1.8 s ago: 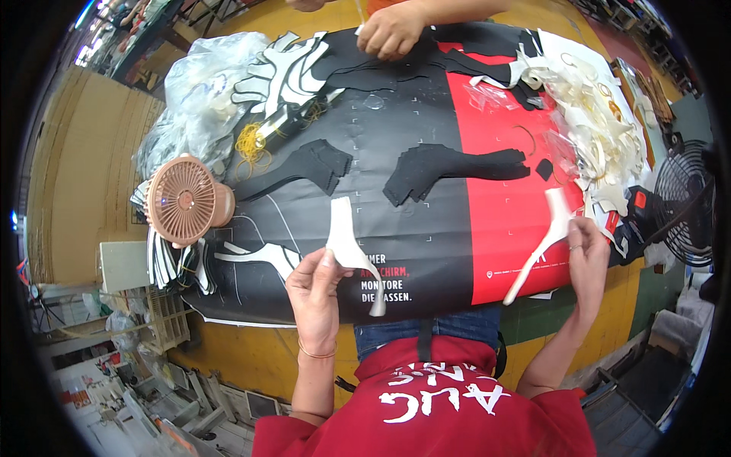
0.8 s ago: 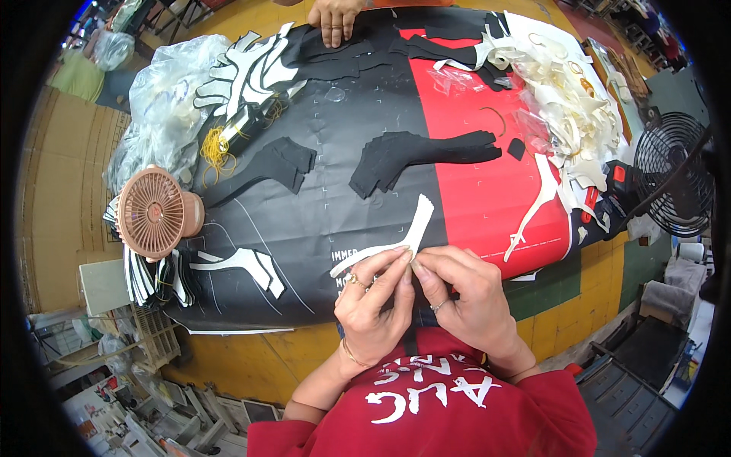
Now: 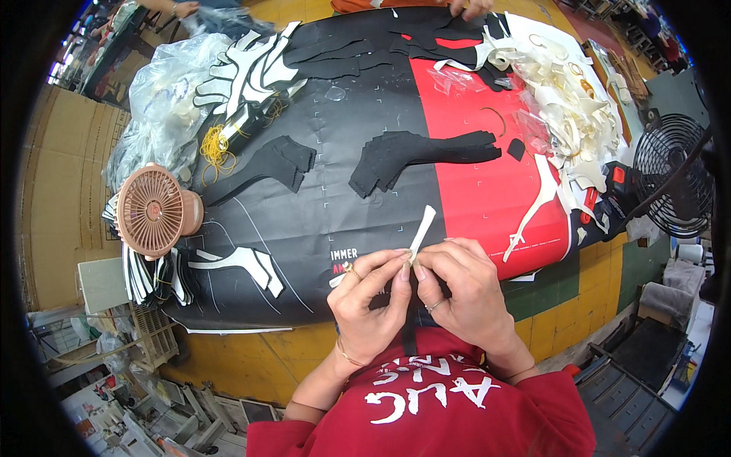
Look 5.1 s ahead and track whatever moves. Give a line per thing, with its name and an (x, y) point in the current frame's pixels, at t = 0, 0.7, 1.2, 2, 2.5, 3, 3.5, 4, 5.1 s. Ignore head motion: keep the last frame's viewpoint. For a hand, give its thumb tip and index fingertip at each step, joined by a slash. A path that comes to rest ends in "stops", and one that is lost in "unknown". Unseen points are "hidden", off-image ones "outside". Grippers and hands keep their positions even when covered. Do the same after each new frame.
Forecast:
white Y-shaped fabric piece: (412, 250) (261, 241) (438, 250) (534, 260) (423, 268) (406, 229) (407, 228) stops
black curved fabric piece: hidden hidden hidden (460, 206) (364, 237) (400, 221) stops
left hand: (402, 267)/(404, 254) (241, 250)/(251, 241) (430, 257)/(432, 244) (436, 217)/(433, 196) (356, 280)/(342, 256) (386, 288)/(378, 259) (385, 287)/(383, 258) (380, 287)/(383, 256) (388, 292)/(385, 255)
right hand: (417, 270)/(420, 262) (575, 198)/(573, 193) (446, 247)/(442, 221) (537, 260)/(537, 247) (419, 273)/(414, 265) (406, 229)/(410, 224) (403, 227)/(408, 225) (401, 228)/(407, 225) (412, 222)/(418, 194)

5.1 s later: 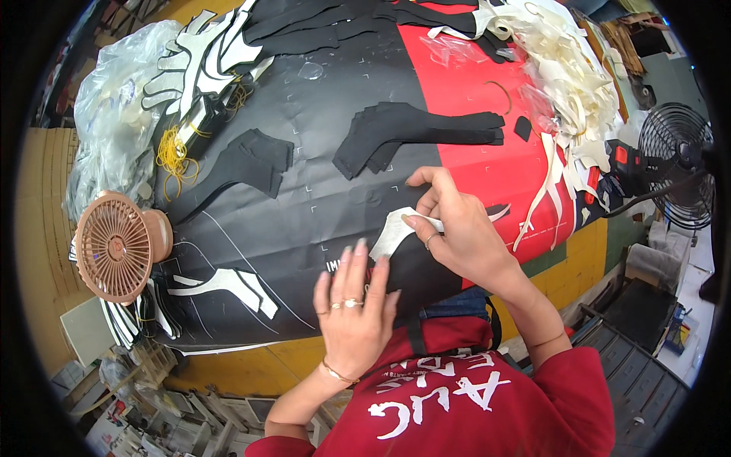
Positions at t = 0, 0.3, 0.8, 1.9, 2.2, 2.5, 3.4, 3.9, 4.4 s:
white Y-shaped fabric piece: (401, 222) (397, 217) (394, 220) (347, 245) (346, 246) (345, 246) (345, 248) (346, 246) (253, 211)
black curved fabric piece: (400, 209) (400, 209) (400, 209) (400, 209) (400, 209) (400, 209) (400, 209) (349, 249) (253, 213)
left hand: (391, 294)/(385, 257) (434, 273)/(396, 214) (430, 275)/(410, 219) (437, 291)/(408, 233) (438, 290)/(414, 233) (437, 290)/(416, 233) (436, 289)/(417, 233) (430, 282)/(412, 231) (245, 225)/(248, 203)
right hand: (413, 217)/(418, 184) (429, 220)/(436, 185) (460, 213)/(478, 186) (453, 238)/(464, 204) (457, 231)/(473, 195) (457, 234)/(482, 199) (459, 229)/(480, 231) (487, 224)/(491, 209) (496, 217)/(498, 207)

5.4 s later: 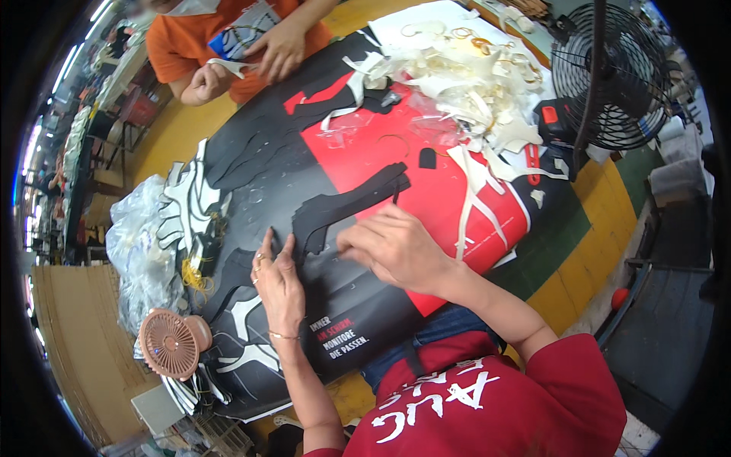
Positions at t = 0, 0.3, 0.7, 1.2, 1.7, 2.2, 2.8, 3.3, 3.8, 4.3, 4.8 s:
white Y-shaped fabric piece: (480, 183) (480, 183) (484, 184) (391, 285) (373, 274) (351, 269) (352, 268) (355, 263) (342, 267) stops
black curved fabric piece: (340, 254) (362, 267) (366, 257) (343, 266) stops
left hand: (283, 252)/(288, 236) (297, 256)/(279, 236) (396, 292)/(380, 261) (383, 293)/(385, 271) (356, 309)/(339, 292) (360, 312)/(349, 299) (357, 313)/(347, 291) (356, 312)/(343, 291) (389, 307)/(350, 266) stops
right hand: (347, 257)/(347, 246) (389, 251)/(399, 218) (476, 192)/(480, 186) (422, 294)/(406, 266) (381, 269)/(380, 260) (355, 259)/(361, 255) (356, 261)/(353, 239) (372, 253)/(366, 221) (410, 255)/(408, 229) (422, 247)/(431, 216) (429, 240)/(436, 213)

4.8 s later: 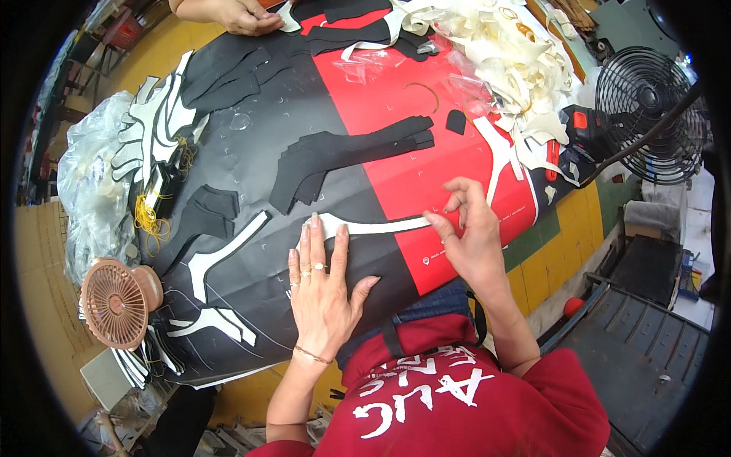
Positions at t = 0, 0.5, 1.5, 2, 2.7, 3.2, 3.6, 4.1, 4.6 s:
white Y-shaped fabric piece: (329, 225) (331, 253) (211, 255) (205, 256) stops
white Y-shaped fabric piece: (501, 150) (501, 150) (501, 150) (501, 150) (463, 193) (419, 201) (398, 207) (434, 211) (431, 213)
black curved fabric piece: (333, 227) (319, 269) (206, 274) hidden hidden hidden hidden hidden hidden
black curved fabric piece: hidden (320, 152) (310, 157) (339, 269) (334, 259) (410, 269) stops
left hand: (373, 277)/(340, 225) (341, 273)/(310, 243) (258, 239)/(246, 214) (288, 225)/(289, 202) (328, 287)/(325, 266) (400, 230)/(397, 212) (368, 219)/(381, 213) (391, 233)/(396, 222) (404, 237)/(405, 225)
right hand: (436, 210)/(451, 183) (445, 220)/(448, 206) (306, 171)/(314, 148) (364, 264)/(374, 239) (463, 185)/(470, 137) (427, 227)/(418, 198) (409, 232)/(393, 215) (411, 244)/(414, 233) (417, 244)/(419, 235)

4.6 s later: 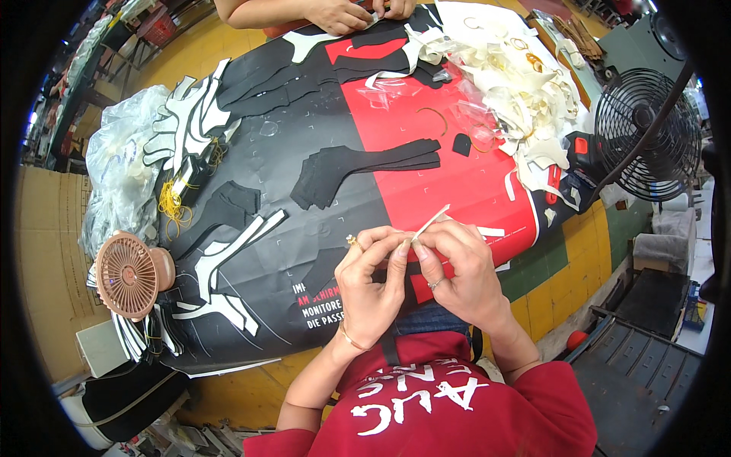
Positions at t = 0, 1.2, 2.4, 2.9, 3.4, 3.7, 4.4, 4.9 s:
white Y-shaped fabric piece: (432, 222) (382, 208) (401, 213) (397, 242) (620, 261) (516, 231) (394, 256) (386, 292)
cream Y-shaped backing paper: hidden (385, 207) (404, 213) (397, 212) (314, 120) (403, 118) stops
left hand: (406, 244)/(408, 233) (344, 238)/(349, 230) (375, 247)/(375, 235) (344, 236)/(348, 232) (287, 133)/(294, 132) (354, 110)/(337, 88) (380, 274)/(382, 251) (370, 310)/(363, 301)
right hand: (418, 251)/(420, 242) (416, 217)/(425, 209) (392, 251)/(392, 244) (419, 254)/(416, 254) (637, 288)/(625, 286) (526, 254)/(524, 250) (402, 274)/(400, 266) (387, 309)/(392, 281)

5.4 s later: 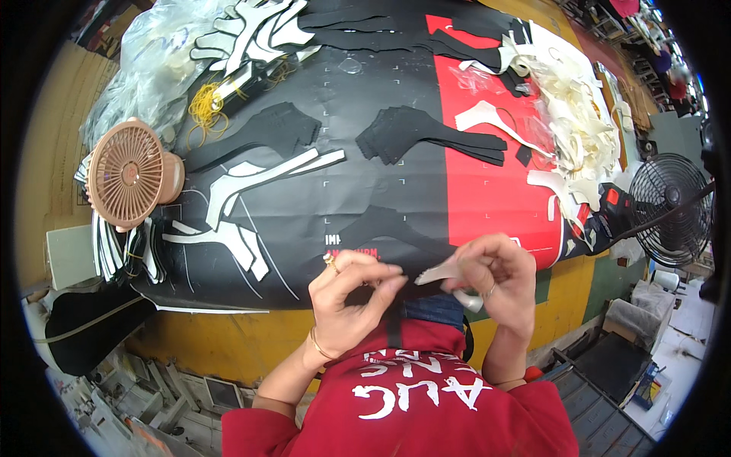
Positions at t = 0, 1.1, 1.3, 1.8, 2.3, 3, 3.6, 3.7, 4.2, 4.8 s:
white Y-shaped fabric piece: (451, 272) (375, 227) (374, 227) (379, 222) (388, 216) (379, 224) (384, 223) (383, 223) (376, 224) (242, 253)
black curved fabric piece: (383, 223) (383, 223) (383, 223) (383, 223) (383, 223) (383, 223) (383, 223) (383, 223) (378, 227) (243, 256)
left hand: (393, 279)/(392, 267) (351, 268)/(346, 252) (353, 267)/(345, 244) (352, 267)/(348, 242) (403, 282)/(390, 221) (403, 284)/(397, 233) unknown
right hand: (452, 273)/(454, 263) (372, 219)/(377, 217) (371, 218)/(377, 219) (399, 220)/(408, 184) (396, 214)/(406, 185) (452, 247)/(474, 225) (458, 255)/(483, 233) (463, 261)/(491, 230) (471, 255)/(500, 231) (412, 132)/(428, 116)

